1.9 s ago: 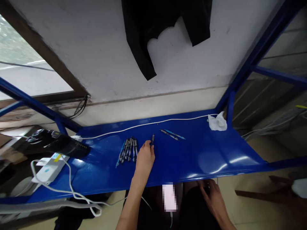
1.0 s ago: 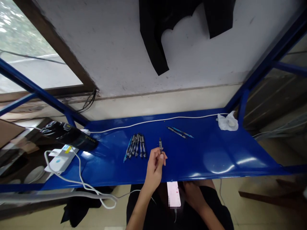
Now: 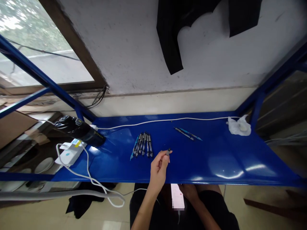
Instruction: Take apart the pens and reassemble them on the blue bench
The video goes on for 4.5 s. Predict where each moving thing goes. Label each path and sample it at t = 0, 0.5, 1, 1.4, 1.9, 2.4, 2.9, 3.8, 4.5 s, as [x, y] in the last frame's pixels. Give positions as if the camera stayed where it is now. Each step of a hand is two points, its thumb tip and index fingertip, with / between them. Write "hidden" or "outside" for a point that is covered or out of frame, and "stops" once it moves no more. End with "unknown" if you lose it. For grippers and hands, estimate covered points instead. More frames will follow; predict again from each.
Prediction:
black pen with grey grip: [168, 153] [163, 158] [178, 162] [171, 156] [173, 156] [175, 157] [176, 156] [162, 153] [160, 152]
left hand: [167, 156]/[171, 154] [164, 156]/[167, 153] [179, 165]/[183, 161] [166, 151]/[167, 151] [169, 153]/[167, 153] [169, 154]/[168, 149] [173, 155]/[169, 153] [155, 151]/[155, 149] [151, 150]/[151, 149]
right hand: [179, 181]/[177, 177] [179, 189]/[178, 181] [184, 172]/[180, 180] [175, 160]/[177, 168] [178, 159]/[176, 162] [177, 160]/[177, 161] [178, 159]/[179, 163] [178, 158]/[172, 158] [177, 159]/[171, 157]

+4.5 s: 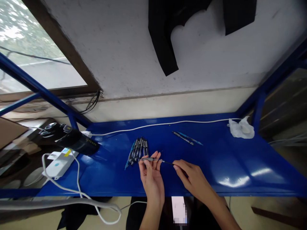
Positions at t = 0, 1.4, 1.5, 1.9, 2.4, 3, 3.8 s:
black pen with grey grip: [156, 160] [175, 164] [176, 165] [173, 166] [163, 159] stops
left hand: [147, 159]/[148, 157] [175, 166]/[173, 160] [177, 167]/[177, 163] [174, 166]/[176, 165] [161, 163]/[168, 161] [162, 163]/[162, 162] [161, 163]/[165, 165]
right hand: [176, 168]/[169, 166] [177, 168]/[177, 167] [178, 168]/[178, 167] [178, 177]/[180, 166] unknown

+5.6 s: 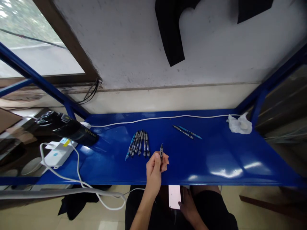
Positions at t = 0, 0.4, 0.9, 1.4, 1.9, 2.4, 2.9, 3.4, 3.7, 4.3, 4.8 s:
black pen with grey grip: [162, 154] [164, 154] [167, 159] [174, 140] [174, 135] [176, 137] [177, 136] [177, 139] [177, 136] [176, 133] [167, 129]
left hand: [157, 154]/[166, 159] [160, 154]/[167, 162] [168, 159]/[178, 161] [173, 139]/[171, 136] [175, 135]/[173, 133] [177, 138]/[175, 134] [177, 137]/[174, 133] [177, 139]/[174, 134] [177, 137]/[174, 134] [176, 133]/[174, 129] [168, 129]/[165, 123]
right hand: [181, 205]/[179, 186] [179, 195]/[177, 190] [176, 177]/[176, 167] [177, 145]/[174, 145] [176, 137]/[174, 139] [176, 139]/[176, 142] [177, 138]/[178, 140] [175, 140]/[177, 143] [176, 139]/[177, 141] [177, 137]/[177, 138] [171, 126]/[172, 135]

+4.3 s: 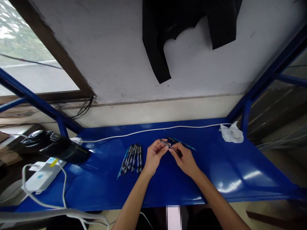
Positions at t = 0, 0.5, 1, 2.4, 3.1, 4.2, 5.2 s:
black pen with grey grip: [170, 146] [160, 143] [160, 143] [160, 144] [167, 137] [180, 146] [161, 144]
left hand: [169, 146]/[168, 142] [161, 142]/[158, 136] [162, 143]/[158, 138] [156, 140]/[156, 139] [163, 143]/[161, 140] [172, 149]/[172, 146] [154, 140]/[155, 138]
right hand: [171, 150]/[172, 152] [164, 139]/[166, 148] [164, 141]/[165, 148] [164, 145]/[163, 148] [176, 132]/[173, 133] [199, 128]/[197, 139] [163, 145]/[162, 149]

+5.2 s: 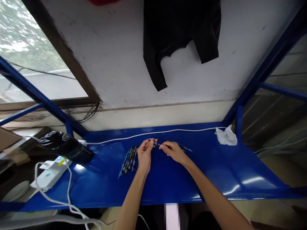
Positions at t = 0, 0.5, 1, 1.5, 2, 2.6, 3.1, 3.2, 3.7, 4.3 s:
black pen with grey grip: [159, 145] [158, 147] [159, 149] [144, 154] [140, 157] [145, 158] [143, 156] [145, 157] [145, 156] [142, 154]
black pen with grey grip: [175, 147] [175, 147] [175, 147] [175, 147] [175, 147] [174, 145] [176, 143] [178, 142] [152, 154] [152, 152]
left hand: [153, 141]/[153, 140] [154, 142]/[154, 138] [152, 165]/[154, 157] [142, 166]/[145, 156] [142, 166]/[141, 155] [146, 166]/[143, 159] [145, 166]/[142, 161] [146, 165]/[143, 161] [146, 166]/[145, 162] [146, 162]/[146, 161]
right hand: [161, 146]/[160, 150] [159, 152]/[158, 150] [157, 154]/[155, 151] [141, 164]/[141, 161] [143, 168]/[136, 164] [173, 149]/[171, 144] [179, 145]/[176, 144] [180, 146]/[177, 143] [149, 158]/[148, 158] [149, 157]/[147, 156]

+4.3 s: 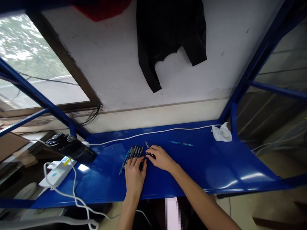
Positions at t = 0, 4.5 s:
black pen with grey grip: [150, 150] [168, 135]
left hand: [145, 160]/[145, 158] [167, 198]/[166, 199]
right hand: [148, 155]/[146, 154] [167, 134]/[165, 139]

